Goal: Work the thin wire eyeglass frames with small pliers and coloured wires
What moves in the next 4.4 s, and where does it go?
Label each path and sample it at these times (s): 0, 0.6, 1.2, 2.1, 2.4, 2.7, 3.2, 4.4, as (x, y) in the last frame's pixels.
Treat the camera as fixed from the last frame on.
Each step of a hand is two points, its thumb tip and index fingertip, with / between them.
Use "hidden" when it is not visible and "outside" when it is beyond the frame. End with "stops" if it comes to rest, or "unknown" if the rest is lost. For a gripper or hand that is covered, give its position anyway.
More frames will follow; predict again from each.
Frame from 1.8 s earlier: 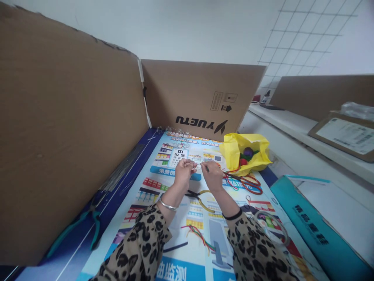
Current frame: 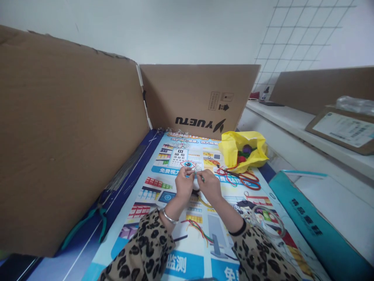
thin silver wire frame: (195, 169) (196, 168) (197, 168) (195, 168) (196, 168) (196, 171) (199, 176) (197, 177)
right hand: (199, 174)/(196, 175) (200, 173)/(197, 173) (200, 173)/(197, 173) (199, 175)/(194, 175) (199, 172)/(196, 174) (201, 170)/(197, 170) (200, 174)/(197, 174) (199, 169)/(196, 167)

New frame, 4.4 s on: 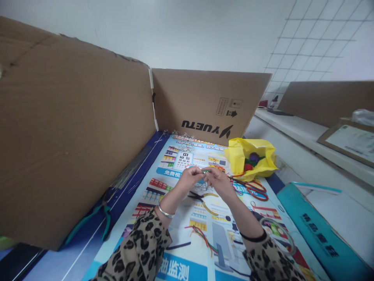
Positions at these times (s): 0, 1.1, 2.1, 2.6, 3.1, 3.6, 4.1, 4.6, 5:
right hand: (206, 173)/(202, 171) (209, 181)/(207, 180) (208, 182)/(207, 184) (207, 182)/(207, 183) (205, 183)/(207, 185) (207, 183)/(206, 186) (207, 184)/(205, 187) (208, 179)/(208, 181) (206, 172)/(207, 174)

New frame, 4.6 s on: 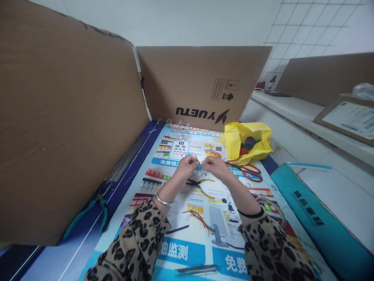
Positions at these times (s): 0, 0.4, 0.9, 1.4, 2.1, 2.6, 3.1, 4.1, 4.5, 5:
thin silver wire frame: (200, 171) (198, 167) (189, 160) (188, 163) (186, 166) (187, 168) (190, 166) (188, 166) (188, 167) (191, 168)
left hand: (201, 163)/(196, 164) (198, 156)/(196, 157) (190, 147)/(188, 151) (190, 150)/(188, 153) (188, 157)/(189, 158) (189, 159)/(191, 160) (194, 152)/(190, 155) (192, 151)/(190, 154) (193, 156)/(190, 156) (191, 156)/(191, 155)
right hand: (204, 166)/(204, 168) (202, 159)/(202, 160) (192, 152)/(193, 153) (191, 152)/(192, 148) (191, 155)/(190, 150) (193, 156)/(190, 151) (196, 150)/(193, 150) (197, 155)/(195, 158) (196, 160)/(195, 162) (196, 155)/(193, 155)

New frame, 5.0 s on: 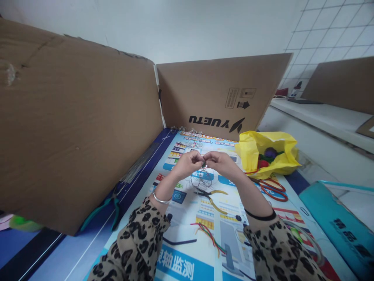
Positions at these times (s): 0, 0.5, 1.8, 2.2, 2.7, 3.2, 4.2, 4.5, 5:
left hand: (202, 164)/(202, 163) (200, 159)/(202, 161) (195, 157)/(196, 158) (192, 163)/(196, 162) (202, 176)/(204, 174) (205, 175)/(204, 174) (205, 163)/(201, 165) (204, 163)/(202, 162) (203, 163)/(205, 163)
right hand: (207, 163)/(203, 162) (204, 164)/(203, 162) (210, 170)/(209, 169) (209, 170)/(208, 169) (210, 170)/(209, 169) (210, 169)/(210, 168) (209, 167)/(211, 165) (211, 165)/(208, 165) (210, 163)/(205, 164)

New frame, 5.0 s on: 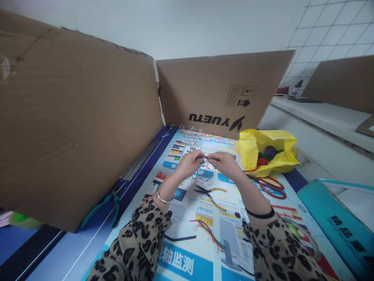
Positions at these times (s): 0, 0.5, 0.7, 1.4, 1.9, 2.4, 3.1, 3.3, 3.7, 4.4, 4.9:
left hand: (203, 161)/(205, 161) (203, 162)/(205, 165) (201, 163)/(202, 168) (206, 156)/(203, 163) (202, 157)/(204, 158) (202, 162)/(205, 161) (201, 164)/(204, 167) (201, 165)/(203, 167) (200, 169)/(201, 171) (200, 171)/(202, 173) (202, 170)/(200, 170)
right hand: (210, 160)/(205, 162) (212, 160)/(211, 162) (212, 159)/(212, 161) (210, 165)/(210, 166) (210, 164)/(208, 166) (207, 161)/(206, 163) (207, 165)/(205, 167) (206, 162)/(205, 166) (204, 165)/(201, 166) (205, 167)/(202, 170) (208, 167)/(205, 170)

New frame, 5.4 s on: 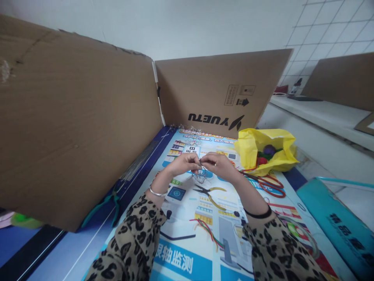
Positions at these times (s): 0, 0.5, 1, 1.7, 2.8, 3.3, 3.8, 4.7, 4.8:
left hand: (203, 168)/(197, 166) (203, 170)/(198, 167) (201, 164)/(197, 161) (200, 163)/(198, 161) (196, 155)/(194, 155) (197, 157)/(195, 156) (198, 161)/(195, 159) (201, 161)/(198, 159) (202, 160)/(198, 159)
right hand: (204, 164)/(200, 165) (205, 166)/(203, 169) (206, 167)/(204, 168) (204, 164)/(201, 165) (211, 161)/(209, 163) (205, 166)/(205, 169) (203, 200)/(206, 205) (206, 192)/(209, 193) (203, 195)/(207, 196)

